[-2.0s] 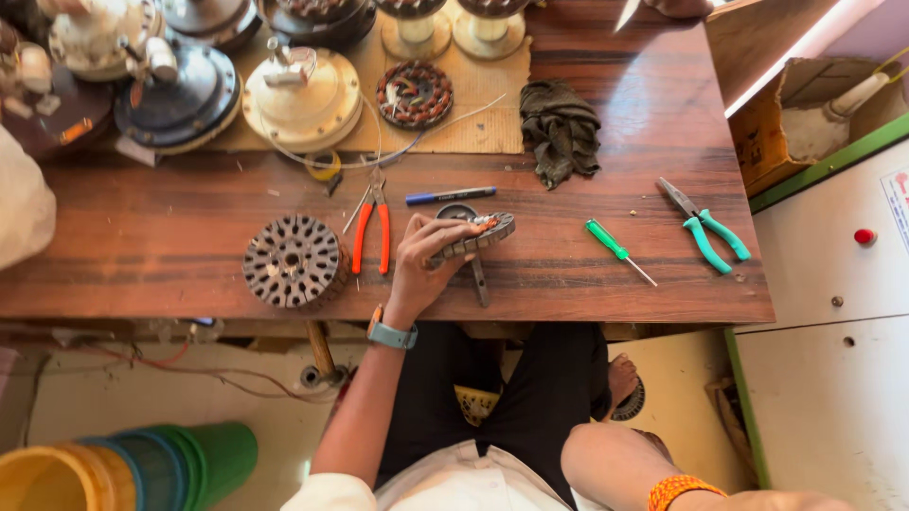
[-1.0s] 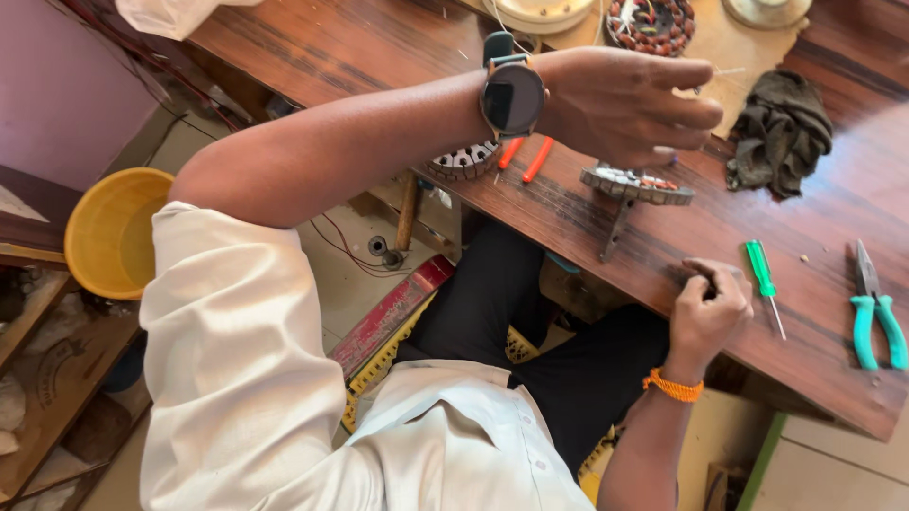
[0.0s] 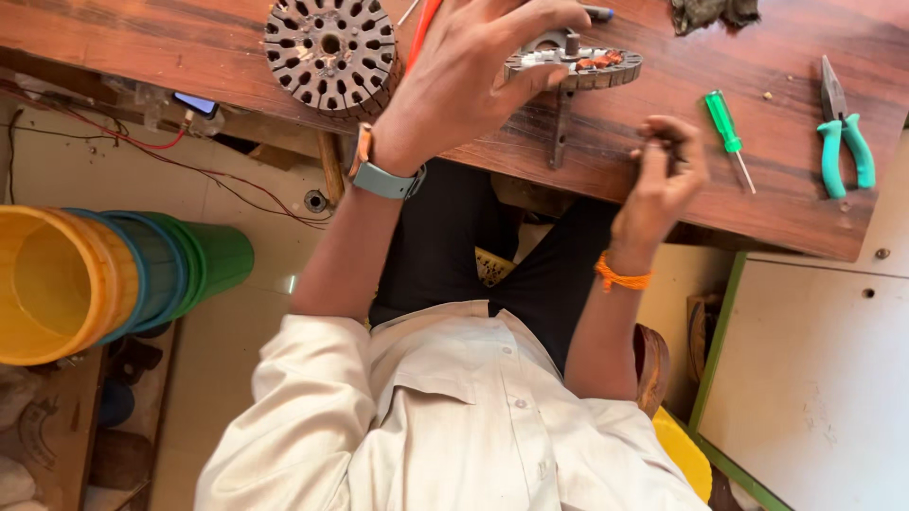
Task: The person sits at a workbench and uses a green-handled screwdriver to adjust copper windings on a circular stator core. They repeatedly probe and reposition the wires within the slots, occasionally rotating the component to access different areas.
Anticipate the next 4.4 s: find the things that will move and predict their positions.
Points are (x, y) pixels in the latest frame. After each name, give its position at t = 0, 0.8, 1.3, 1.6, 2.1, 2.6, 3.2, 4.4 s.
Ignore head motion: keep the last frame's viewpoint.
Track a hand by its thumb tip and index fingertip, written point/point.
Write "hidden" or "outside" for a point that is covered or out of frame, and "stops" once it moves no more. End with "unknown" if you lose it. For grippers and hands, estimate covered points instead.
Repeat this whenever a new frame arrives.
left hand: (550, 70)/(574, 15) (566, 95)/(577, 46) (576, 88)/(576, 27) (574, 77)/(577, 29) (547, 97)/(573, 53) (551, 82)/(561, 46) (554, 87)/(558, 49) (575, 50)/outside
right hand: (656, 139)/(656, 125) (543, 119)/(552, 106) (611, 123)/(598, 132) (591, 119)/(581, 116) (586, 140)/(582, 148) (604, 134)/(597, 147) (604, 77)/(606, 78) (581, 17)/(596, 19)

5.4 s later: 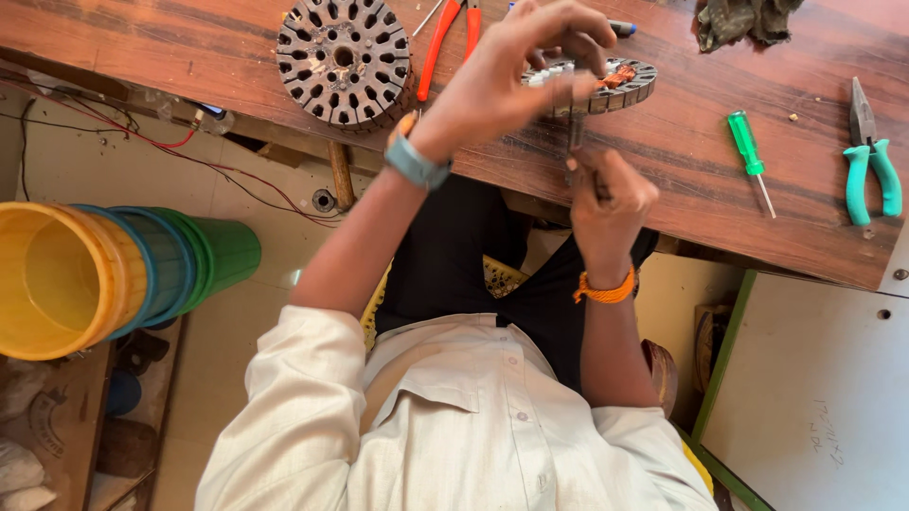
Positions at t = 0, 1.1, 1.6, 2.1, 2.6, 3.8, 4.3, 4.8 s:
left hand: (593, 106)/(607, 41) (576, 114)/(592, 56) (601, 60)/(593, 7) (592, 68)/(614, 15) (584, 109)/(601, 61) (617, 60)/outside (595, 70)/outside (596, 108)/(613, 48)
right hand: (584, 152)/(579, 157) (634, 17)/(664, 51) (622, 29)/(627, 29) (582, 126)/(585, 129) (634, 148)/(638, 146) (628, 4)/(627, 10) (598, 112)/(604, 109) (620, 168)/(619, 166)

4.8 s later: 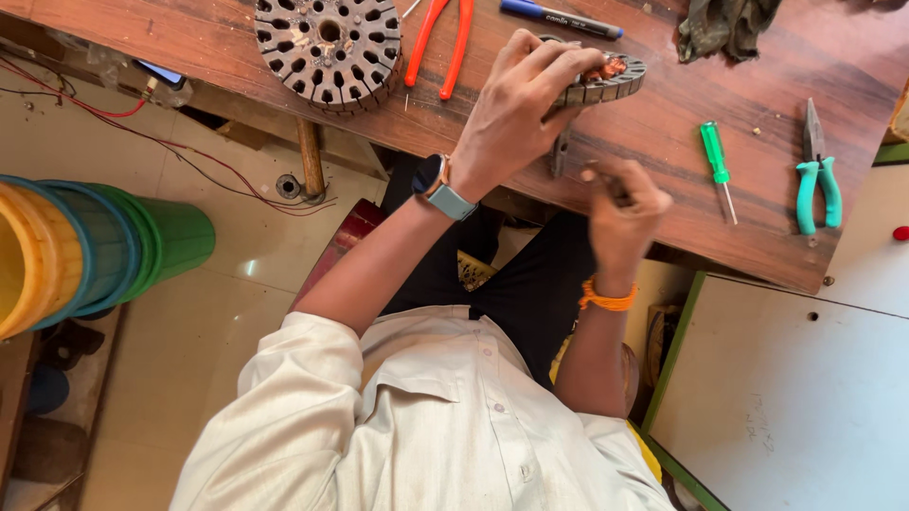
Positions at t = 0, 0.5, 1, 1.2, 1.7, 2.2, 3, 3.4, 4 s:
left hand: (580, 108)/(603, 49) (558, 110)/(583, 64) (562, 114)/(585, 62) (585, 109)/(583, 27) (590, 66)/(580, 33) (583, 65)/(596, 31) (583, 74)/(594, 38) (577, 111)/(596, 62) (569, 112)/(591, 65)
right hand: (598, 170)/(597, 168) (620, 97)/(630, 101) (624, 33)/(628, 39) (624, 6)/(649, 40) (605, 64)/(618, 71) (582, 119)/(591, 123) (565, 136)/(564, 147) (621, 146)/(626, 144) (639, 52)/(644, 60)

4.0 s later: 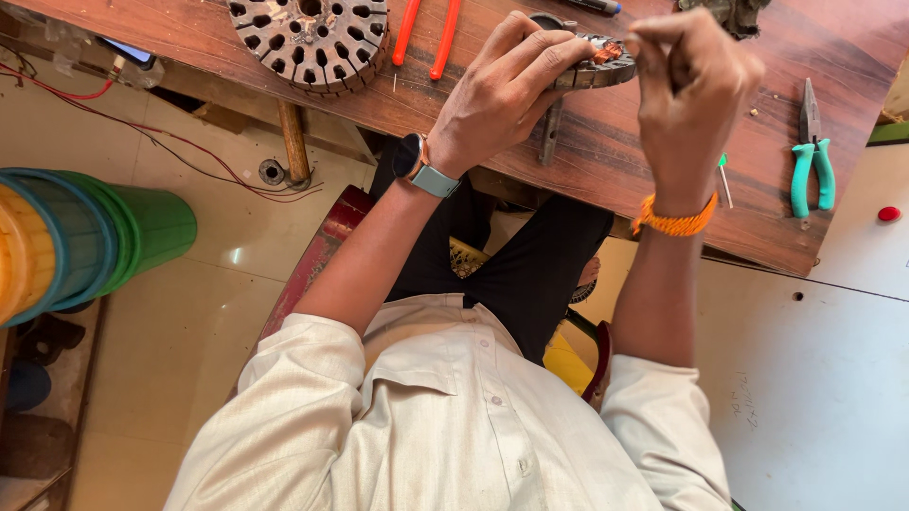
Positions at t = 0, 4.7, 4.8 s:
right hand: (638, 27)/(643, 35) (452, 215)/(455, 217) (437, 200)/(443, 201)

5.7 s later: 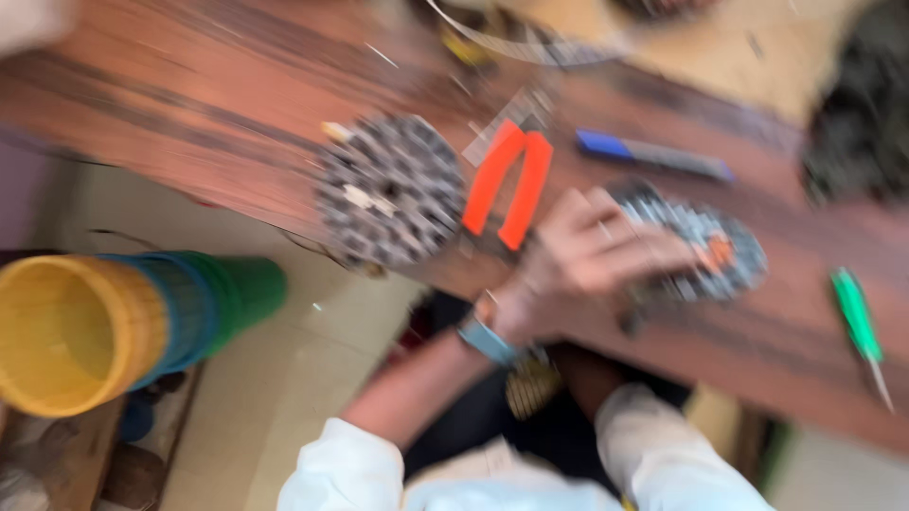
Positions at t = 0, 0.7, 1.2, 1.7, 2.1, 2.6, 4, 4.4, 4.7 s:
circular stator core with copper windings: (689, 248) (671, 271) (678, 271) (686, 272) (694, 269) (701, 249) (697, 255) (706, 266) (705, 264)
left hand: (638, 283)/(687, 253) (665, 280)/(682, 256) (657, 277)/(678, 251) (666, 279)/(688, 253) (665, 274)/(695, 252) (716, 229)/(709, 185) (695, 237)/(719, 206) (690, 280)/(724, 241) (683, 270)/(709, 247)
right hand: (494, 282)/(502, 272) (682, 336)/(700, 298) (639, 294)/(647, 293) (730, 357)/(720, 338) (775, 241)/(780, 245) unknown

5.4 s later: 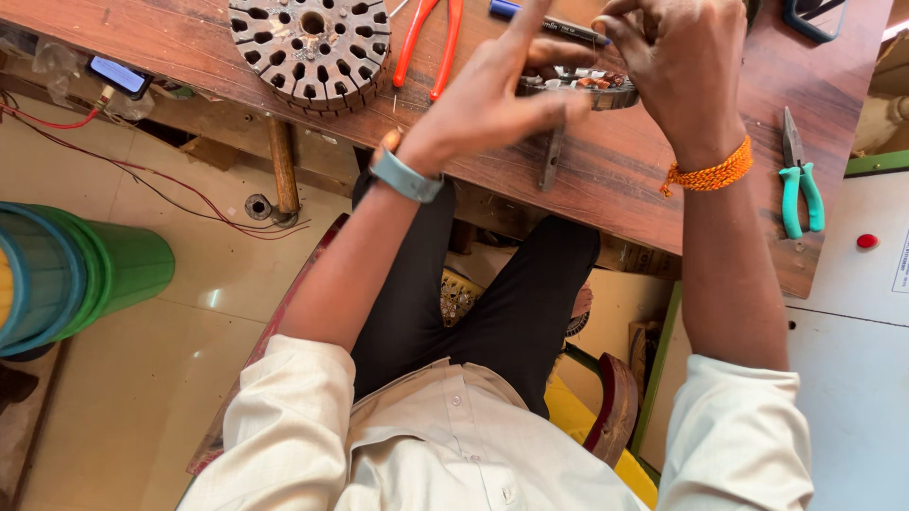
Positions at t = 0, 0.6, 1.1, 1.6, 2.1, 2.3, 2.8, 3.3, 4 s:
left hand: (579, 89)/(581, 43) (581, 63)/(594, 34) (583, 110)/(607, 58) (574, 112)/(597, 68) (572, 109)/(596, 64) (568, 106)/(595, 62) (569, 110)/(595, 68) (576, 114)/(595, 68) (580, 117)/(594, 66)
right hand: (611, 20)/(622, 21) (584, 107)/(596, 108) (609, 159)/(613, 160) (642, 74)/(639, 80) (647, 40)/(645, 40) (641, 31)/(646, 34) (666, 25)/(670, 28) (669, 31)/(678, 34) (677, 12)/(709, 42)

